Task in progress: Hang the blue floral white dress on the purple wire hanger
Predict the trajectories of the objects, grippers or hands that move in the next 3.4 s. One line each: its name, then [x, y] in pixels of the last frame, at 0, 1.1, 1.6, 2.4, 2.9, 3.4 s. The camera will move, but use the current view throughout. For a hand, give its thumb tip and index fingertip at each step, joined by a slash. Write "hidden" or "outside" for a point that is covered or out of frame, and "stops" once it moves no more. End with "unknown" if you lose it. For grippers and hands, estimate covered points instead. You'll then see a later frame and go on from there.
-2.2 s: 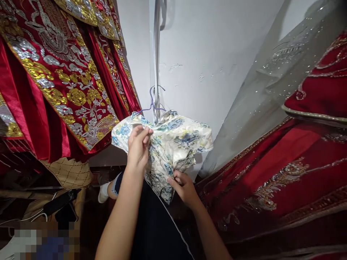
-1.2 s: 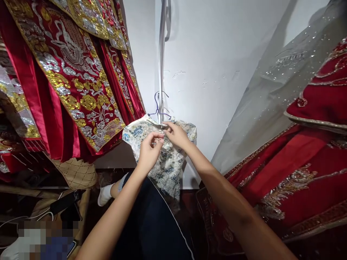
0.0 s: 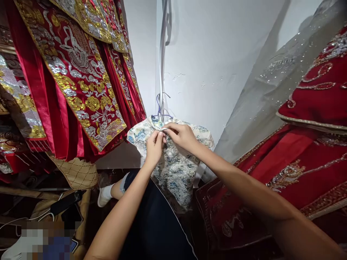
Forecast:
blue floral white dress: [172, 159] [178, 165] [167, 181] [168, 193] [159, 166] [162, 161]
purple wire hanger: [162, 115] [180, 123] [170, 126] [170, 126] [170, 126] [166, 126]
left hand: [164, 133]/[166, 139] [152, 131]/[146, 120] [143, 158]/[142, 159] [158, 162]/[162, 174] [140, 163]/[135, 168] [132, 150]/[130, 153]
right hand: [167, 130]/[163, 130] [224, 145]/[232, 163] [174, 164]/[179, 173] [165, 191]/[161, 186] [174, 141]/[169, 132] [185, 143]/[181, 141]

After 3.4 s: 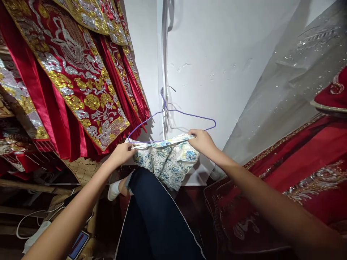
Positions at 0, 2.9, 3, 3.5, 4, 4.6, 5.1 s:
blue floral white dress: [167, 160] [168, 150] [173, 150] [163, 153] [166, 154] [171, 153] [170, 153]
purple wire hanger: [171, 124] [185, 111] [182, 108] [168, 120] stops
right hand: [192, 141]/[188, 139] [197, 134]/[204, 114] [194, 130]/[201, 109] [176, 162]/[176, 161] [175, 168]/[179, 179] [178, 159]/[176, 165] [178, 132]/[172, 136]

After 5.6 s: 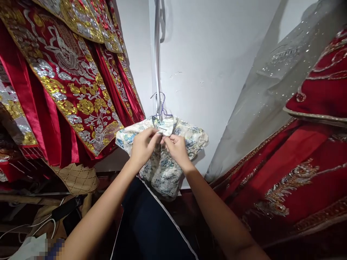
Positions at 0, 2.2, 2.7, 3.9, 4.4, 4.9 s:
blue floral white dress: [164, 160] [155, 171] [159, 161] [178, 161] [182, 159] [182, 166]
purple wire hanger: [163, 114] [163, 114] [172, 125] [161, 117] [163, 114] [153, 115]
left hand: [161, 137]/[162, 139] [137, 172]/[130, 179] [131, 149]/[132, 152] [132, 133]/[134, 135] [137, 132]/[144, 123] [154, 130]/[150, 112]
right hand: [164, 140]/[162, 146] [171, 137]/[167, 131] [187, 144]/[186, 146] unknown

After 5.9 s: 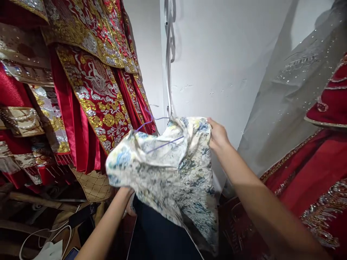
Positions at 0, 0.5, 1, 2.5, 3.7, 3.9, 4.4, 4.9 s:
blue floral white dress: [171, 173] [181, 169] [162, 163] [172, 168] [185, 189] [182, 196] [175, 182] [167, 171]
purple wire hanger: [157, 130] [167, 131] [166, 134] [166, 134] [166, 134] [166, 134] [166, 134] [172, 136]
right hand: [206, 117]/[205, 121] [217, 153]/[216, 151] [167, 183]/[171, 193] [171, 140]/[169, 147] [179, 161]/[166, 172] [173, 169]/[167, 182] [177, 144]/[174, 140] [181, 151]/[181, 153]

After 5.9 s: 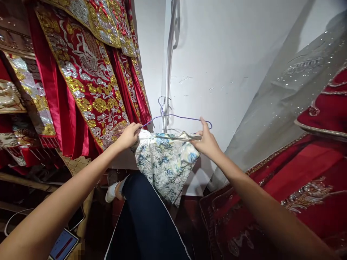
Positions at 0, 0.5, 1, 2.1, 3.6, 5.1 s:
blue floral white dress: [164, 162] [173, 161] [170, 160] [157, 211] [157, 157] [163, 156]
purple wire hanger: [171, 124] [164, 119] [161, 118] [164, 155] [161, 126] [161, 126]
left hand: [140, 133]/[145, 129] [139, 125]/[138, 122] [135, 128]/[135, 125] [180, 161]/[181, 142] [145, 181]/[149, 177] [164, 187]/[164, 191]
right hand: [191, 141]/[202, 119] [203, 139]/[199, 142] [211, 144]/[198, 140] [159, 169]/[163, 144] [164, 173]/[164, 176] [171, 163]/[168, 168]

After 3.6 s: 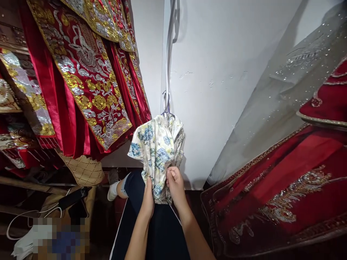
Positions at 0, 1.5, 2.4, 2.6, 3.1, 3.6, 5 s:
blue floral white dress: [160, 153] [166, 152] [174, 152] [169, 149] [171, 152] [175, 158] [169, 168]
left hand: [149, 177]/[152, 174] [168, 182]/[168, 186] [172, 132]/[175, 129] [144, 118]/[146, 118] [137, 153]/[137, 155] [151, 163]/[148, 165] [146, 172]/[148, 166]
right hand: [168, 169]/[168, 172] [175, 158]/[172, 164] [175, 131]/[173, 136] [172, 142]/[171, 147] [170, 168]/[170, 172] [186, 162]/[186, 168] [180, 137]/[178, 138]

